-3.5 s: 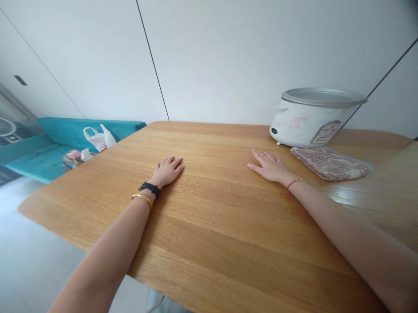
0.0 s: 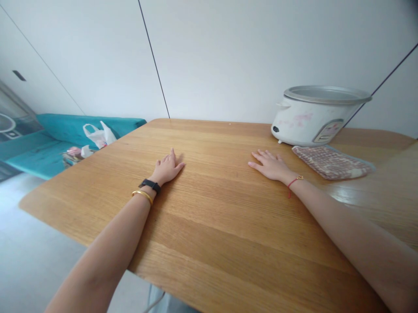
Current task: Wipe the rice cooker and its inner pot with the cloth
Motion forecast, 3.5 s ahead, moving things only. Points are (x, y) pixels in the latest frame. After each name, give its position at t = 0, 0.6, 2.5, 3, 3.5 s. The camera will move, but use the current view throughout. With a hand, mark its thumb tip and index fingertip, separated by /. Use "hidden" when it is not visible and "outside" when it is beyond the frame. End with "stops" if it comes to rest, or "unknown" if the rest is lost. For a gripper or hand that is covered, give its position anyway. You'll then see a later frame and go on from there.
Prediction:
white rice cooker: (313, 121) (313, 121) (278, 131) (222, 139) (204, 132)
metal inner pot: (326, 94) (326, 94) (295, 100) (227, 101) (204, 105)
left hand: (183, 162)/(175, 151) (183, 163)/(180, 158) (187, 158)/(182, 150) (226, 127)/(218, 96) (200, 129)/(190, 115)
right hand: (249, 162)/(252, 153) (249, 162)/(254, 147) (267, 117)/(278, 109) (220, 111)/(221, 92) (212, 120)/(226, 108)

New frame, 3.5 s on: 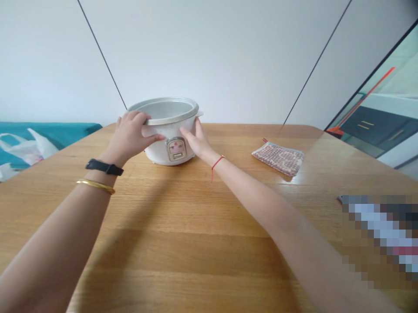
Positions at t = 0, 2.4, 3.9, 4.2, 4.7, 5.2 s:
white rice cooker: (168, 137) (111, 144) (114, 138) stops
metal inner pot: (163, 110) (105, 115) (102, 110) stops
red and white checked cloth: (279, 158) (279, 158) (93, 187) (102, 182) (95, 185) (95, 185)
left hand: (163, 135)/(150, 121) (75, 119)/(60, 117) (113, 191)/(100, 200) (116, 187)/(102, 193) (169, 171)/(166, 166) (168, 172)/(165, 166)
right hand: (174, 126)/(189, 112) (118, 144)/(143, 126) (212, 162)/(217, 154) (210, 162)/(214, 157) (220, 157)/(220, 155) (220, 158)/(220, 155)

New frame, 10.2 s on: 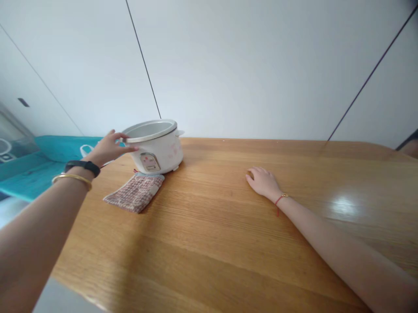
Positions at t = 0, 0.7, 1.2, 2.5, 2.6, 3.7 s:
white rice cooker: (155, 151) (155, 151) (171, 147) (226, 146) (226, 146) (218, 146)
metal inner pot: (149, 129) (149, 130) (165, 124) (225, 122) (225, 122) (217, 122)

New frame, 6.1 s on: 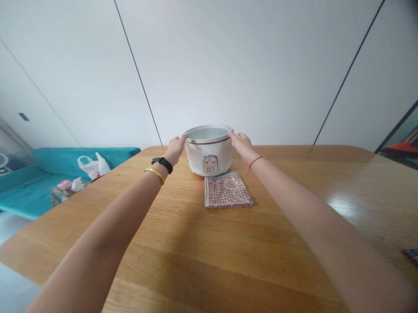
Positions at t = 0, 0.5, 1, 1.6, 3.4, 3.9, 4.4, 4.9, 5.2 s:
metal inner pot: (209, 134) (209, 135) (199, 98) (155, 182) (197, 206) (206, 184) (195, 189) (176, 191) (194, 188)
red and white checked cloth: (227, 190) (227, 190) (227, 190) (219, 196) (209, 214) (232, 165) (188, 189) (285, 151) (241, 171)
right hand: (229, 133)/(232, 137) (224, 135)/(228, 138) (222, 110)/(223, 107) (215, 200)/(213, 194) (213, 220)/(211, 229) (224, 182)/(220, 187) (196, 189)/(187, 166) (295, 140)/(299, 138) (227, 174)/(238, 151)

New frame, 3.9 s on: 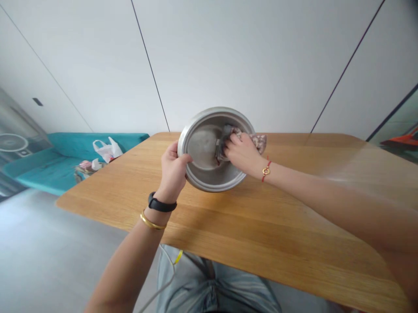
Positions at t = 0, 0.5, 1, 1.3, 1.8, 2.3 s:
metal inner pot: (214, 150) (206, 155) (192, 157) (205, 156) (214, 153) (210, 156)
red and white checked cloth: (234, 142) (201, 153) (275, 129) (241, 146) (252, 138) (229, 131)
left hand: (192, 157)/(191, 144) (185, 160)/(179, 155) (169, 167)/(163, 158) (181, 158)/(176, 151) (200, 187)/(203, 197) (217, 169)/(208, 181)
right hand: (227, 154)/(223, 159) (208, 153)/(201, 137) (281, 119)/(284, 118) (229, 146)/(239, 130) (243, 136)/(250, 125) (223, 138)/(226, 126)

